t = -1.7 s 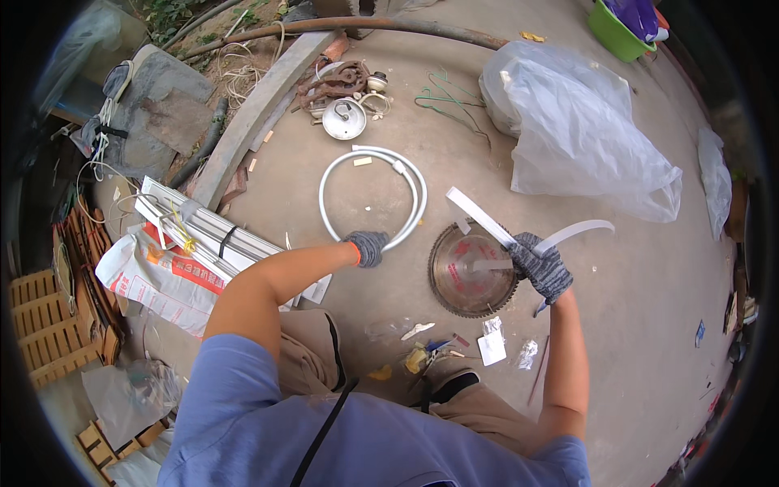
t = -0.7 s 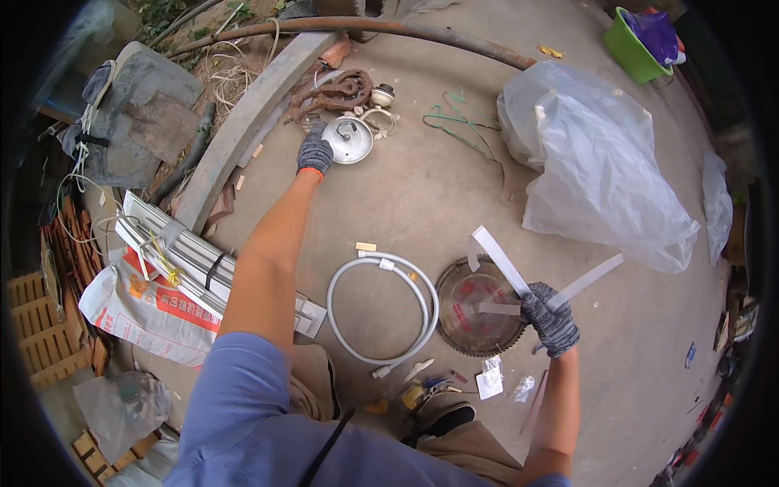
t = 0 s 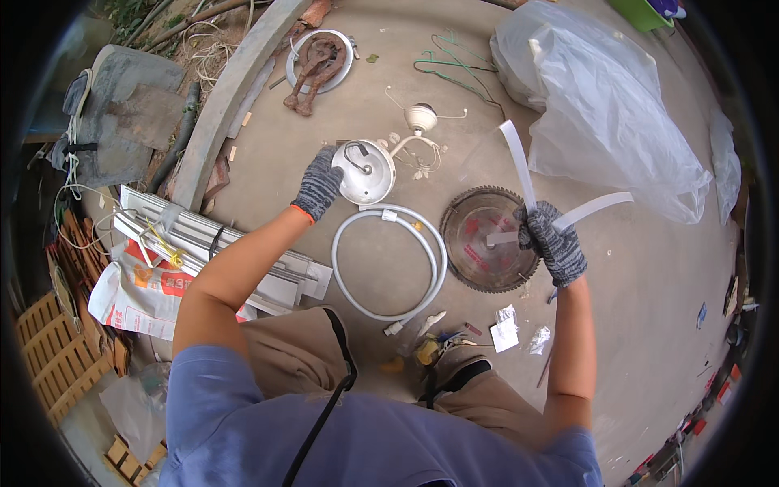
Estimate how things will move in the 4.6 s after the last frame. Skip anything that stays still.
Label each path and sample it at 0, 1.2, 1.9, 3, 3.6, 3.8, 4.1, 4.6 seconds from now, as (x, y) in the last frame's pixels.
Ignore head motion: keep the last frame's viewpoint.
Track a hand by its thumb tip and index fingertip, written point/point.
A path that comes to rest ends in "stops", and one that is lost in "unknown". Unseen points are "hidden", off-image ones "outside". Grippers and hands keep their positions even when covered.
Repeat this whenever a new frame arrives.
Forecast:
white plastic strap: (539, 219) (525, 238) (535, 208) (531, 254) (579, 250) (571, 227) (565, 250) (577, 270)
white lamp fixture: (377, 163) (399, 173) (457, 209) (454, 246) (473, 294) (468, 282) (456, 249) (456, 249)
left hand: (339, 170)/(342, 152) (347, 151)/(362, 122) (427, 258)/(443, 238) (492, 199)/(497, 203) (557, 311)/(586, 273) (545, 287)/(569, 253) (393, 136)/(381, 113) (329, 94)/(313, 84)
right hand: (533, 215)/(525, 221) (512, 236)/(510, 233) (510, 199)/(524, 196) (505, 250)/(518, 221) (502, 290)/(503, 264) (512, 269)/(512, 257) (529, 252)/(527, 257) (549, 264)/(545, 260)

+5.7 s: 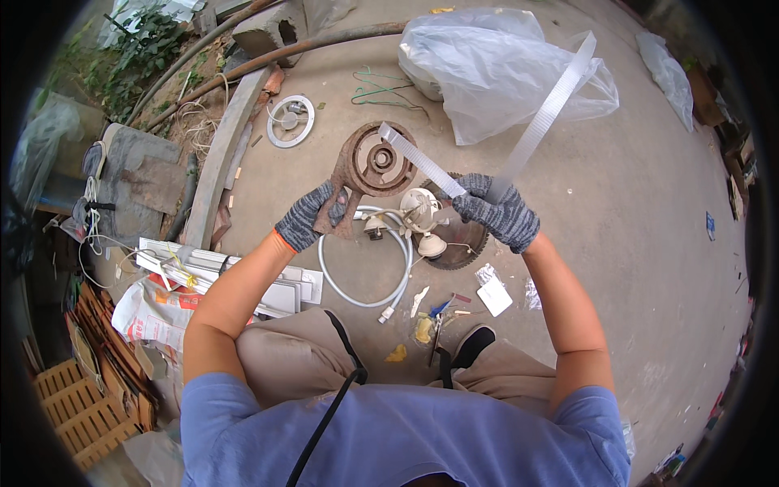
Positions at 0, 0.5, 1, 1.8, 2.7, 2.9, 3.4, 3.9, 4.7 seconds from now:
white plastic strap: (481, 197) (488, 212) (483, 195) (474, 186) (459, 185) (481, 181) (540, 151) (535, 162) (548, 166)
circular saw blade: (453, 234) (453, 234) (453, 234) (453, 234) (453, 234) (453, 234) (441, 217) (455, 220) (455, 220)
rusty cast-iron burner: (369, 168) (363, 160) (386, 171) (424, 210) (427, 210) (419, 209) (389, 191) (428, 181) (428, 181)
green wire hangers: (383, 93) (383, 93) (383, 93) (383, 93) (383, 93) (383, 93) (383, 93) (383, 93) (356, 97)
left hand: (330, 184)/(338, 196) (317, 179)/(331, 184) (342, 204)/(344, 202) (387, 240)/(383, 220) (387, 220)/(396, 212) (378, 209)/(391, 204) (369, 119)/(384, 128) (451, 113)/(466, 123) (343, 78)/(338, 77)
right hand: (458, 201)/(448, 195) (467, 223)/(454, 212) (460, 202)/(453, 196) (444, 199)/(443, 176) (437, 192)/(434, 166) (460, 186)/(445, 167) (514, 132)/(494, 134) (506, 164)/(490, 174) (514, 159)/(503, 165)

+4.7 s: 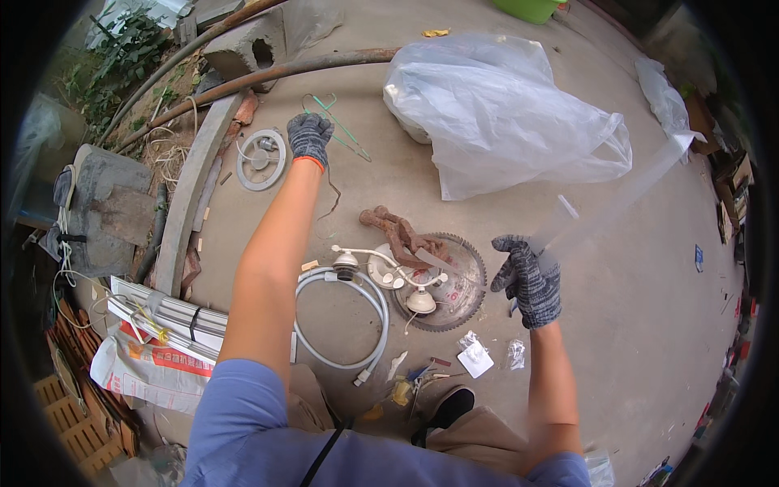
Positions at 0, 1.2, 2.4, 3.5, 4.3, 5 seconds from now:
white plastic strap: (550, 253) (440, 256) (480, 217) (528, 208) (399, 214) (482, 212)
green wire hangers: (331, 136) (410, 261) (429, 211) (514, 181) (430, 235) (442, 223)
left hand: (316, 115)/(312, 113) (413, 199)/(417, 178) (385, 183)/(401, 172) (436, 185)/(465, 169) (331, 137)/(339, 130) (329, 165)/(328, 150)
right hand: (512, 245)/(498, 246) (434, 269)/(426, 251) (457, 235)/(461, 214) (493, 198)/(484, 210) (467, 220)/(461, 227) (485, 216)/(476, 234)

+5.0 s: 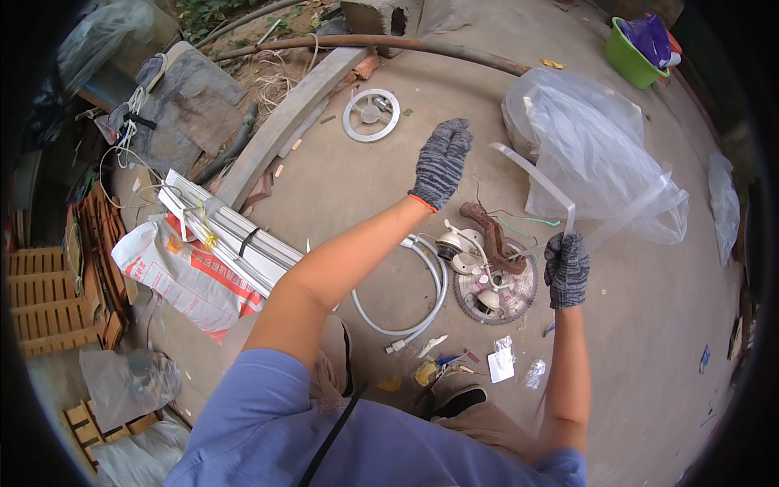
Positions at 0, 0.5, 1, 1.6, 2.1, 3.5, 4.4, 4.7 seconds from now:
white plastic strap: (568, 229) (572, 242) (574, 226) (569, 249) (568, 255) (587, 251) (594, 278) (610, 333)
circular saw blade: (495, 282) (495, 282) (495, 282) (495, 282) (495, 282) (495, 282) (515, 305) (528, 319)
white lamp fixture: (466, 257) (466, 257) (466, 257) (466, 257) (466, 257) (466, 257) (502, 284) (505, 319)
rusty cast-iron burner: (492, 237) (492, 237) (492, 237) (492, 237) (492, 237) (492, 237) (527, 271) (543, 298)
green wire hangers: (517, 225) (517, 225) (517, 225) (517, 225) (517, 225) (517, 225) (550, 273) (566, 251)
white metal ring plate: (371, 114) (371, 117) (382, 207) stops
small metal fittings: (381, 103) (381, 103) (381, 103) (385, 105) (383, 109) hidden (541, 346) (552, 373)
left hand: (457, 142)/(457, 129) (397, 149)/(384, 131) (395, 175)/(392, 166) (379, 117)/(388, 105) (381, 121)/(392, 106) (524, 299)/(535, 291) (511, 243)/(520, 198) (551, 292)/(578, 280)
right hand: (571, 232)/(556, 246) (582, 245)/(571, 253) (575, 232)/(565, 241) (581, 239)/(564, 258) (586, 243)/(565, 261) (582, 241)/(566, 257) (614, 238)/(598, 251) (694, 238)/(666, 269)

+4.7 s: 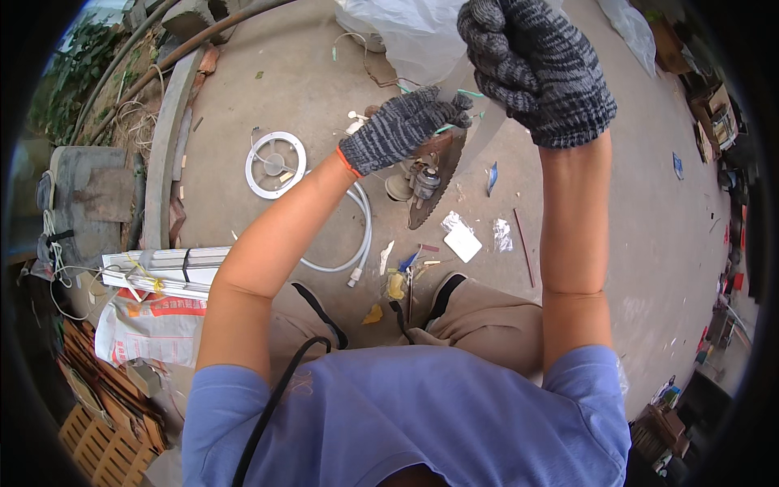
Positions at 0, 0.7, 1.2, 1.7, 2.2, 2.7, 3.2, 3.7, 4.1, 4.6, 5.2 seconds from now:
white plastic strap: (484, 116) (475, 35) (458, 74) (440, 83) (417, 82) (445, 106) (468, 116) (417, 96) (410, 93) (390, 113) (418, 140)
circular saw blade: (438, 177) (438, 194) (445, 193) (452, 174) (447, 183) (448, 180) (450, 179) (431, 190) (429, 193) (428, 192) (435, 181)
white lamp fixture: (396, 180) (355, 152) (364, 150) (362, 148) (380, 166) (374, 159) (382, 163) (388, 181) (386, 179) (388, 184) (386, 172)
rusty cast-iron burner: (428, 144) (380, 139) (386, 137) (378, 135) (415, 164) (366, 129) (367, 126) (394, 155) (398, 159) (385, 156) (389, 147)
green wire hangers: (420, 88) (388, 103) (380, 98) (382, 97) (360, 81) (382, 94) (378, 86) (400, 91) (422, 96) (402, 97) (418, 107)
small metal fittings: (425, 183) hidden hidden hidden (422, 184) (420, 185) (413, 188) (406, 192) (409, 194) (408, 196) (415, 195)
left hand: (441, 138)/(460, 112) (468, 128)/(474, 119) (462, 107)/(465, 96) (446, 118)/(440, 84) (455, 123)/(460, 98) (436, 148)/(428, 133) (463, 127)/(467, 105) (395, 71)/(409, 54) (403, 54)/(411, 59) (354, 68)/(361, 71) (311, 72)/(319, 73)
right hand: outside/(495, 18) (483, 16)/(461, 14) (463, 86)/(455, 79) (476, 62)/(457, 54) (442, 131)/(430, 116) (449, 77)/(433, 77) (444, 115)/(435, 109) (425, 132)/(417, 129) (422, 145)/(406, 129) (432, 142)/(427, 127) (520, 127)/(501, 159)

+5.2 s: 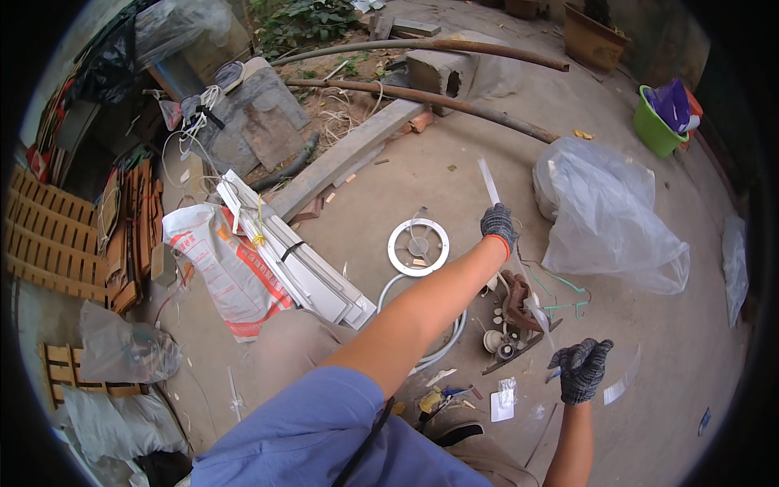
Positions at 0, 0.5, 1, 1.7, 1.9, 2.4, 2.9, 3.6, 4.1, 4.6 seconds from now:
white plastic strap: (536, 310) (517, 338) (554, 315) (565, 244) (551, 245) (580, 301) (583, 299) (546, 344) (559, 360) (533, 338)
circular saw blade: (522, 347) (520, 349) (562, 344) (540, 351) (532, 353) stops
white lamp fixture: (495, 317) (470, 301) (492, 299) (505, 337) (493, 309) stops
rusty cast-iron burner: (520, 304) (501, 302) (523, 302) (525, 324) (512, 298) stops
green wire hangers: (557, 290) (554, 297) (578, 282) (582, 281) (575, 275) stops
small metal fittings: (506, 348) (489, 348) (532, 345) (522, 349) (518, 348) (518, 348) (518, 348) (518, 348) (518, 348) hidden
left hand: (496, 202)/(501, 207) (468, 208)/(474, 209) (558, 239)/(569, 257) (577, 260)/(575, 272) (566, 246)/(567, 258) (580, 314)/(594, 277) (545, 319)/(559, 307) (558, 306)/(568, 306) (560, 276)/(562, 283) (543, 273)/(541, 254)
right hand: (608, 343)/(581, 360) (596, 378)/(570, 397) (629, 269)/(608, 282) (555, 313)/(562, 292) (544, 324)/(559, 300) (558, 310)/(552, 313) (556, 309)/(555, 309) (560, 315)/(558, 312) (549, 331)/(554, 322) (545, 390)/(536, 386)

